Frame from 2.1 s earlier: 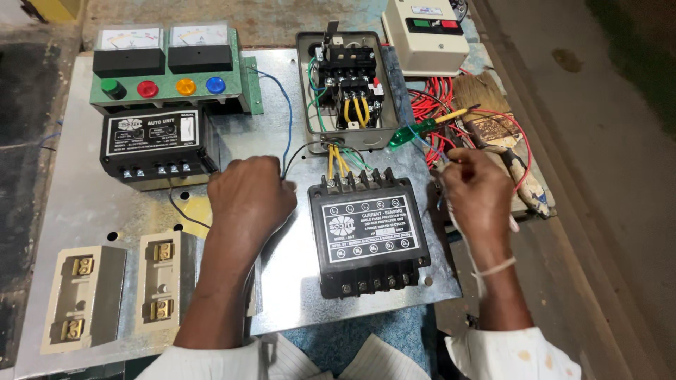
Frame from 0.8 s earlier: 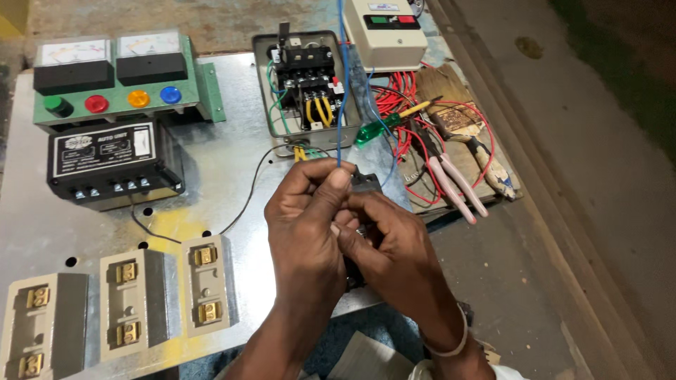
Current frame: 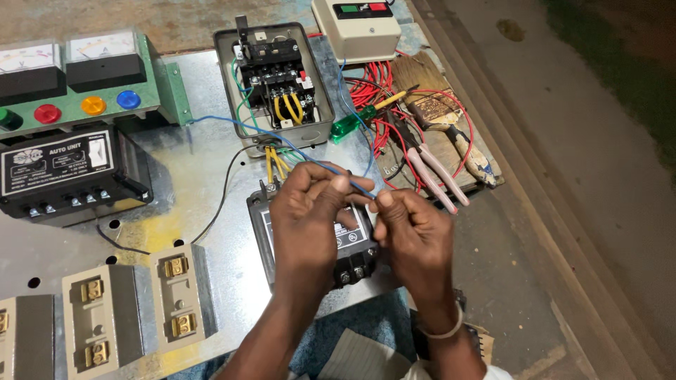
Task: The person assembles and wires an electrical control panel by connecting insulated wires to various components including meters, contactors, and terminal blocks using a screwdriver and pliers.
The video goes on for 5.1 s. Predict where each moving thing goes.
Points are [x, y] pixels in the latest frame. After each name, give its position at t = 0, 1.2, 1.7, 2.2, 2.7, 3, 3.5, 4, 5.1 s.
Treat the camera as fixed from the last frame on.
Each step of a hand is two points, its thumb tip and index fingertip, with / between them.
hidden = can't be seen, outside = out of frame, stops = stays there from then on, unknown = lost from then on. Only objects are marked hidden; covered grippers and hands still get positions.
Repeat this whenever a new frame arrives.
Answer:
blue insulated wire piece: [301, 153] [283, 175] [279, 180] [288, 177] [300, 184] [299, 185] [302, 181] [294, 183] [288, 171]
pink-handled pliers: [423, 160] [424, 158] [448, 156] [453, 214] [427, 217] [425, 213] [433, 202] [456, 180] [423, 213]
left hand: [341, 178]/[342, 182] [383, 198]/[386, 183] [384, 189]/[381, 182] [395, 188]/[393, 183] [404, 186]/[404, 175] [407, 187]/[404, 175] [398, 180]/[401, 168] [383, 170]/[389, 159] [402, 194]/[396, 180]
right hand: [387, 192]/[372, 211] [440, 194]/[450, 174] [447, 206]/[445, 200] [433, 247]/[431, 230] [413, 252]/[415, 214] [410, 250]/[417, 224] [417, 224]/[416, 222] [443, 218]/[432, 188] [409, 251]/[400, 245]

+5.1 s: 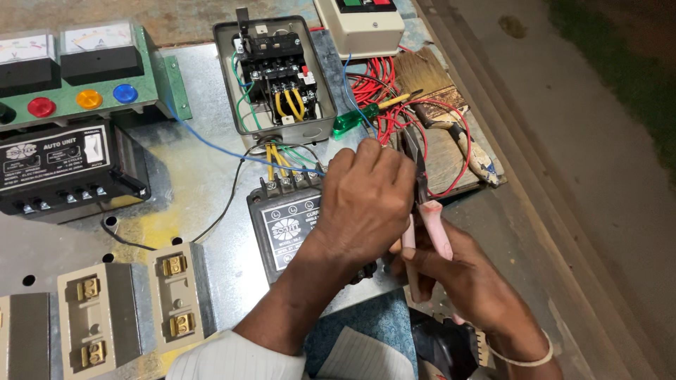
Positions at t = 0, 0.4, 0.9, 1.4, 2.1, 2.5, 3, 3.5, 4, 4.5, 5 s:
blue insulated wire piece: [287, 167] [294, 169] [299, 166] [297, 154] [412, 156] [373, 124] [418, 147] outside outside [411, 145] [404, 154]
pink-handled pliers: [425, 211] [433, 201] [438, 204] [440, 229] [474, 234] [476, 223] [440, 222] [473, 215] [494, 198] [449, 213] [478, 234]
left hand: [403, 191]/[398, 177] [405, 172]/[404, 168] [409, 184]/[422, 174] [427, 203]/[418, 192] [357, 116]/[348, 114] [349, 73]/[372, 68] [388, 45]/[391, 58] [445, 16]/[444, 21] outside outside [442, 157]/[453, 116]
right hand: [409, 249]/[401, 243] [420, 229]/[426, 188] [418, 238]/[420, 208] [463, 231]/[415, 242] [548, 190]/[505, 173] [467, 198]/[467, 182] [418, 194]/[419, 205] [408, 151]/[424, 169] [455, 176]/[449, 188] [417, 179]/[430, 172] [455, 204]/[458, 201]

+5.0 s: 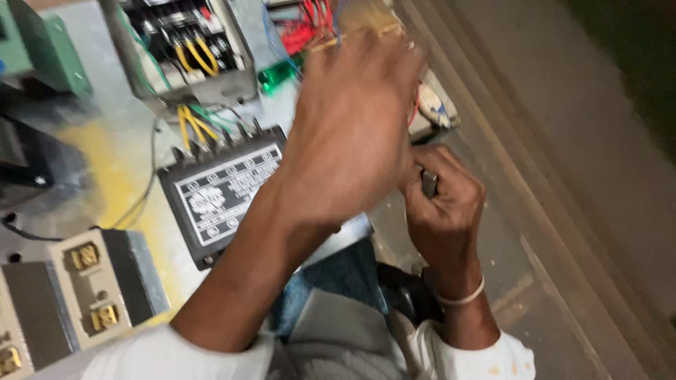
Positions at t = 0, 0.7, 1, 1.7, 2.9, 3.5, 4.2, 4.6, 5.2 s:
blue insulated wire piece: [340, 109] [334, 124] [329, 124] [316, 124] [297, 107] [282, 80] [280, 83] [280, 81] [282, 77]
pink-handled pliers: [428, 190] [419, 264] [454, 256] [453, 252] [433, 226] [402, 203] [402, 207] [397, 266] [396, 217]
left hand: [379, 109]/[386, 58] [393, 211]/[398, 200] [386, 202]/[403, 191] [369, 215]/[383, 202] [344, 196]/[363, 185] [323, 158]/[338, 143] [321, 166]/[341, 147] [306, 170]/[331, 165] [309, 170]/[334, 160]
right hand: [403, 160]/[406, 156] [429, 190]/[415, 208] [431, 209]/[431, 197] [418, 213]/[424, 198] [466, 148]/[429, 153] [394, 220]/[372, 204] [403, 227]/[403, 169] [408, 305]/[356, 274] [396, 236]/[398, 184]

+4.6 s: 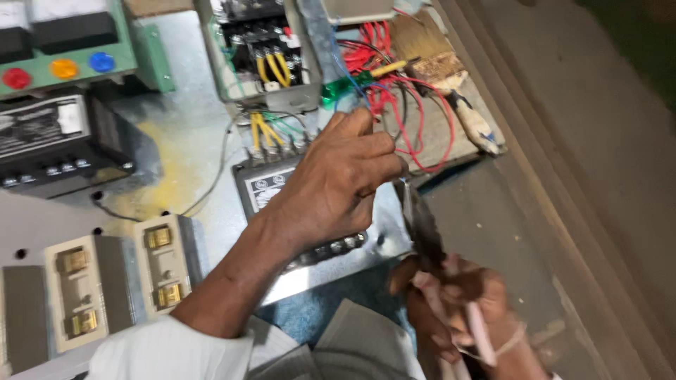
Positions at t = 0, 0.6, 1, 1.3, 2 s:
blue insulated wire piece: [354, 90] [357, 86] [371, 93] [326, 72] outside
pink-handled pliers: [444, 274] [442, 229] [444, 276] [441, 238] [413, 131]
left hand: [365, 173]/[391, 171] [369, 174]/[395, 166] [361, 180]/[388, 175] [304, 118]/[345, 93] outside
right hand: [453, 314]/[402, 278] [439, 247]/[447, 196] [454, 298]/[408, 294] [423, 257]/[399, 236] [406, 142]/[418, 137]

